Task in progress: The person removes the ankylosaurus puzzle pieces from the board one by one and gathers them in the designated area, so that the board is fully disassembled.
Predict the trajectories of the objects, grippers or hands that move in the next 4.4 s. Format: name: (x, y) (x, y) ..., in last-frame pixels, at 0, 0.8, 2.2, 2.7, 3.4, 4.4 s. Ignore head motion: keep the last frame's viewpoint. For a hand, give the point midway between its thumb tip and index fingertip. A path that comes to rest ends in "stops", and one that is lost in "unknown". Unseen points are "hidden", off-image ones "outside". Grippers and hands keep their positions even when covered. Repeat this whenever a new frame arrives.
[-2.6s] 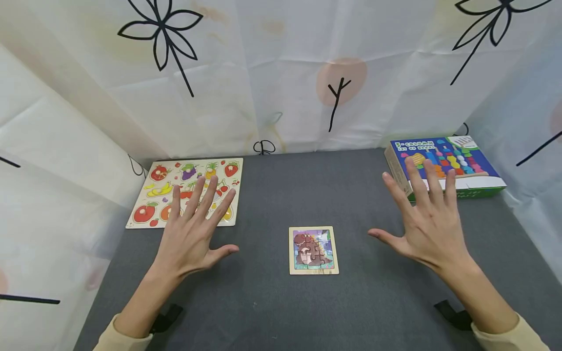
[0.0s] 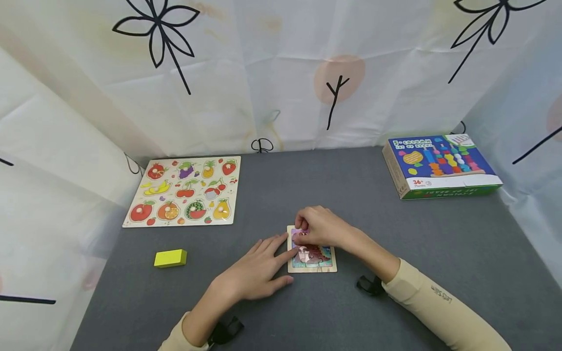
purple and brown corner puzzle piece: (298, 234) (299, 233) (335, 221) (344, 218) (345, 220) hidden
right hand: (296, 236) (296, 236) (334, 218) (344, 216) (346, 215) (327, 223)

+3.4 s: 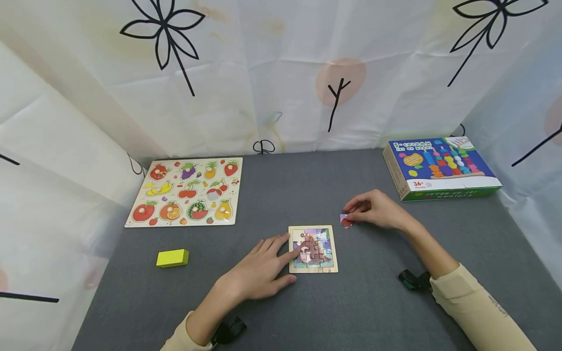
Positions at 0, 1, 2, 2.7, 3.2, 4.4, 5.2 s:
purple and brown edge puzzle piece: (312, 234) (312, 234) (309, 233) (310, 231) (310, 235) (328, 221) (360, 216)
left hand: (298, 266) (298, 264) (313, 272) stops
right hand: (347, 216) (328, 223) (303, 237) (304, 238) (305, 237) (327, 223) (359, 216)

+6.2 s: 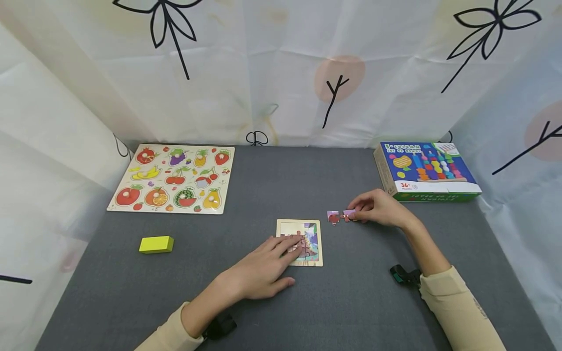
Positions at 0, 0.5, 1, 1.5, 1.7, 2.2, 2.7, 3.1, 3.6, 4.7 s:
purple and brown edge puzzle piece: (349, 214) (349, 216) (350, 216) (360, 216) stops
right hand: (350, 215) (352, 216) (352, 217) (361, 218) (362, 218) (347, 217) (317, 224) (306, 231) stops

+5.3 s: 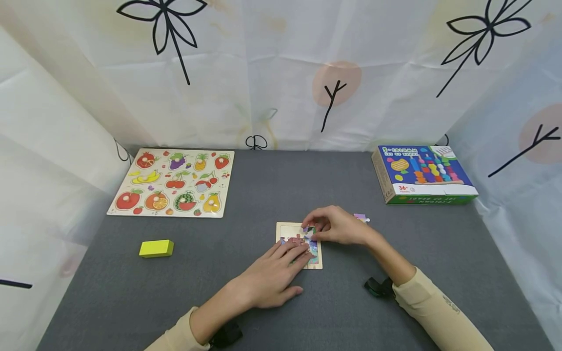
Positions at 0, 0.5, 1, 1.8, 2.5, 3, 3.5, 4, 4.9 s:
purple, white and green corner puzzle piece: (309, 233) (319, 232) (347, 222) (384, 219) stops
right hand: (306, 235) (318, 231) (348, 222) (386, 217) (388, 218) (388, 218) (378, 217) (361, 217) (312, 231)

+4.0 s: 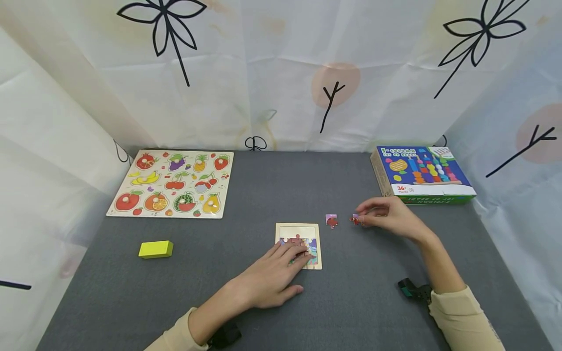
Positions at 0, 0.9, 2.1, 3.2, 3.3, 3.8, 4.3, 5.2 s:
blue and brown edge puzzle piece: (285, 242) (285, 242) (288, 244) (294, 242) (298, 242) (321, 237) (335, 239) (333, 244)
left hand: (306, 274) (301, 288) stops
right hand: (359, 218) (312, 232) (282, 245) (292, 242) (296, 240) (320, 235) (334, 238) (333, 244)

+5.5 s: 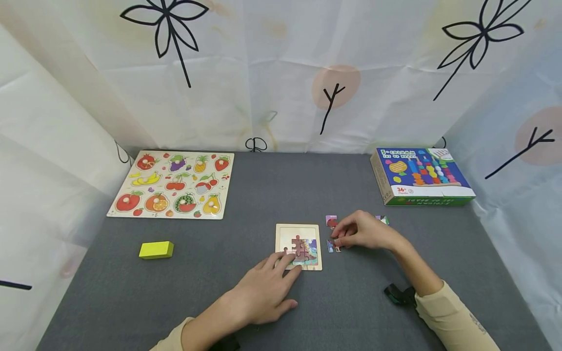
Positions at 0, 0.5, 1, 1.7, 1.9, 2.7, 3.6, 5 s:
reddish-brown puzzle piece: (299, 246) (299, 246) (299, 246) (299, 246) (299, 246) (299, 245) (320, 240) (361, 244)
right hand: (335, 243) (330, 241) (314, 242) (296, 242) (297, 242) (298, 242) (320, 236) (362, 241)

